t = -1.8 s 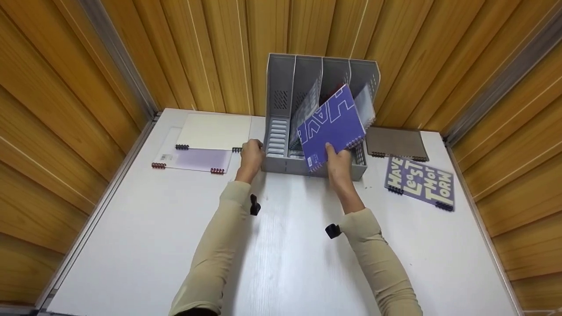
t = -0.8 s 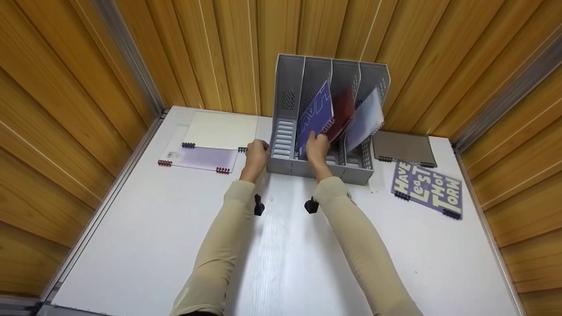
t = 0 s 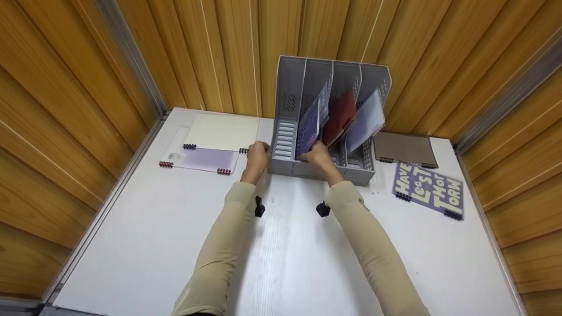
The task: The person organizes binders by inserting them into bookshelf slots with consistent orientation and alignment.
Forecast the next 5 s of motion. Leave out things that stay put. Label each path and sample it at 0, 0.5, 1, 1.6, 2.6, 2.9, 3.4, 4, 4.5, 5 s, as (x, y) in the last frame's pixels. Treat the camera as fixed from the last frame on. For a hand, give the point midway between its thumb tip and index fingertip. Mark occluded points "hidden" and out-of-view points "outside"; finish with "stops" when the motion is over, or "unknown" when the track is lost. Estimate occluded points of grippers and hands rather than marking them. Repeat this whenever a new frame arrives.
dark purple spiral notebook with outline letters: (309, 126) (316, 117) stops
left hand: (274, 152) (274, 152) (274, 153) (274, 153) (274, 153) (274, 153) (274, 155) (285, 187) (319, 206) (366, 221)
right hand: (308, 152) (313, 140) (311, 142) (311, 135) (322, 152) (340, 166) (364, 186) (376, 203) (385, 213) (393, 221)

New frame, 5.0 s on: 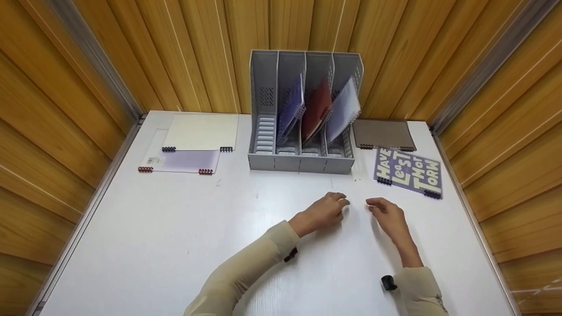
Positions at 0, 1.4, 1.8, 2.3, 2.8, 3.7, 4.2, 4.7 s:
purple notebook with bold cream lettering: (408, 172) (396, 185) (392, 187) (389, 188) (379, 193) (353, 175) (340, 169) (328, 167)
left hand: (349, 209) (378, 194) (379, 202) (371, 207) (355, 211) (337, 209) (280, 154) (256, 146)
right hand: (375, 206) (394, 211) (394, 214) (389, 212) (376, 201) (361, 193) (349, 187) (336, 185)

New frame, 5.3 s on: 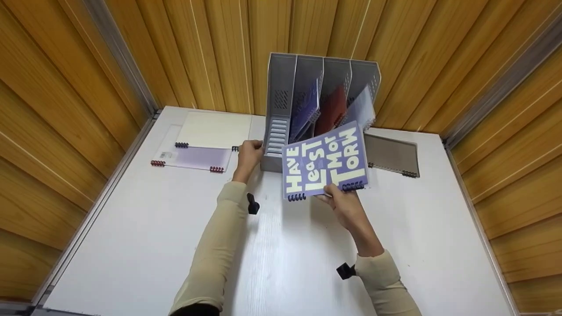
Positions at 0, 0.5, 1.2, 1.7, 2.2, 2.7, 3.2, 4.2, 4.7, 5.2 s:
purple notebook with bold cream lettering: (325, 162) (311, 143) (291, 116) (279, 120) (273, 112) (279, 113) stops
right hand: (334, 179) (317, 163) (296, 137) (283, 138) (271, 140) (281, 136) (285, 130) (316, 148) (348, 169) (364, 188)

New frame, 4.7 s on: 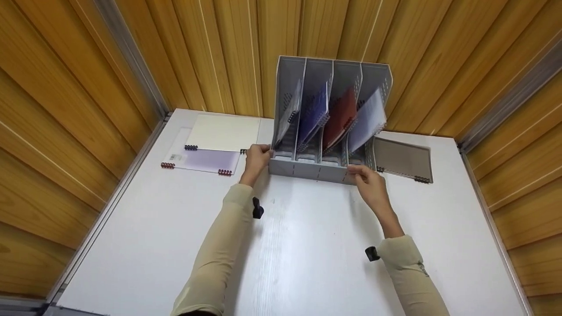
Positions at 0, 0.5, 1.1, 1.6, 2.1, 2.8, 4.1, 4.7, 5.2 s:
brown spiral notebook: (403, 160) (403, 160) (403, 160) (403, 160) (403, 160) (403, 160) (408, 190) (399, 201) (392, 199)
left hand: (276, 152) (276, 154) (309, 183) (353, 211) (385, 209) (396, 187) (394, 203) (374, 215) (362, 216)
right hand: (357, 175) (374, 194) (380, 209) (389, 216) (391, 217) (394, 217) (399, 222) (396, 217) (385, 207)

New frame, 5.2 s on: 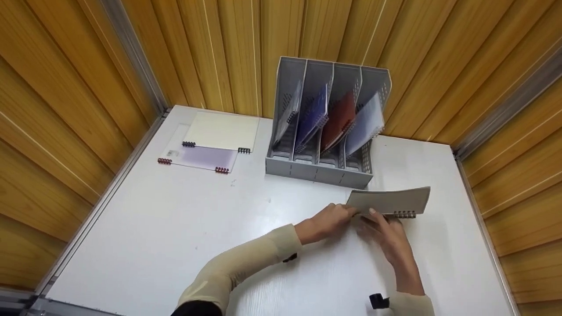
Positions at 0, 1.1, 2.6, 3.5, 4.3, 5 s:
brown spiral notebook: (388, 202) (357, 198) hidden (287, 121) (284, 122) (286, 114)
left hand: (357, 219) (285, 161) (274, 155) stops
right hand: (380, 210) (360, 216) unknown

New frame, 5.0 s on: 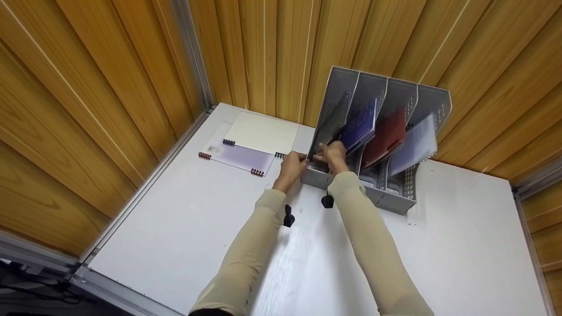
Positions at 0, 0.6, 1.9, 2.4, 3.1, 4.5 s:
translucent lavender notebook with red rings: (239, 154) (239, 154) (239, 154) (238, 154) (243, 164) (247, 171)
cream notebook with black rings: (261, 134) (261, 134) (261, 134) (261, 134) (263, 141) (264, 146)
left hand: (313, 161) (312, 162) (300, 169) (261, 173) (270, 186) (246, 168)
right hand: (327, 147) (324, 151) (319, 205) (309, 212) (303, 216) (290, 211)

